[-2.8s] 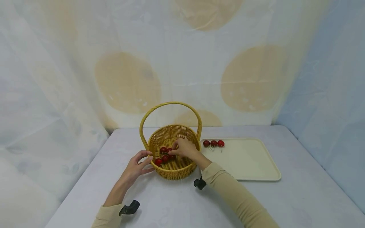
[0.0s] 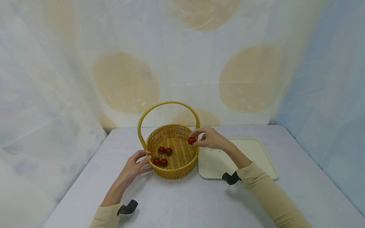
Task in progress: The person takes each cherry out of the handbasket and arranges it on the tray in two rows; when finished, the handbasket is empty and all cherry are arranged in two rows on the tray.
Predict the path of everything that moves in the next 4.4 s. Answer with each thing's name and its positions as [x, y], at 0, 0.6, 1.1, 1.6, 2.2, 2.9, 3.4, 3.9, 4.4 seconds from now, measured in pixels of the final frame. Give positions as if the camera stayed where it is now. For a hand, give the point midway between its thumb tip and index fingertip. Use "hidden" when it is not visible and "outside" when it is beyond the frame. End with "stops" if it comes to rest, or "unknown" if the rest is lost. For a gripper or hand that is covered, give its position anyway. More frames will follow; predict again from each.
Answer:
dark red cherry: [192, 141] [217, 139] [226, 139] [226, 142] stops
right hand: [192, 141] [219, 139] [227, 140] [227, 141] [226, 142] [224, 138] [209, 139] [196, 143] [179, 150]

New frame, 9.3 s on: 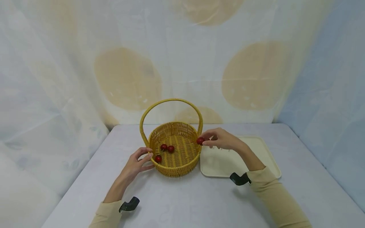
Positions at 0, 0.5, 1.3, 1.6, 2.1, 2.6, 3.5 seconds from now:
dark red cherry: [201, 141] [210, 144] [207, 150] [207, 150] [207, 149] [207, 149] hidden
right hand: [202, 142] [212, 144] [208, 149] [209, 149] [209, 145] [203, 140] [174, 149]

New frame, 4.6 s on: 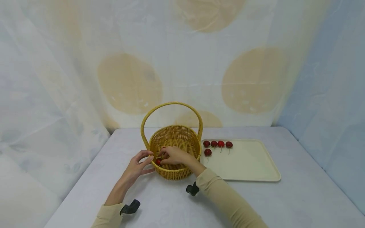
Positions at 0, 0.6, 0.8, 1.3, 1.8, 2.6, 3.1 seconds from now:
bright red cherry: [159, 162] [159, 162] [158, 162] [158, 162] [159, 163] [167, 154] [178, 150]
right hand: [160, 160] [160, 162] [160, 162] [160, 161] [160, 161] [169, 154] [179, 150]

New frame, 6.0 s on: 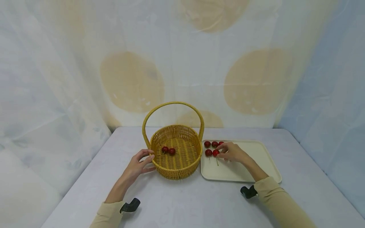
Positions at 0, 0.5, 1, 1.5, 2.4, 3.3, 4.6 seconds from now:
right hand: [218, 153] [217, 148] [205, 145] [188, 147] [178, 149] [172, 147] [171, 154]

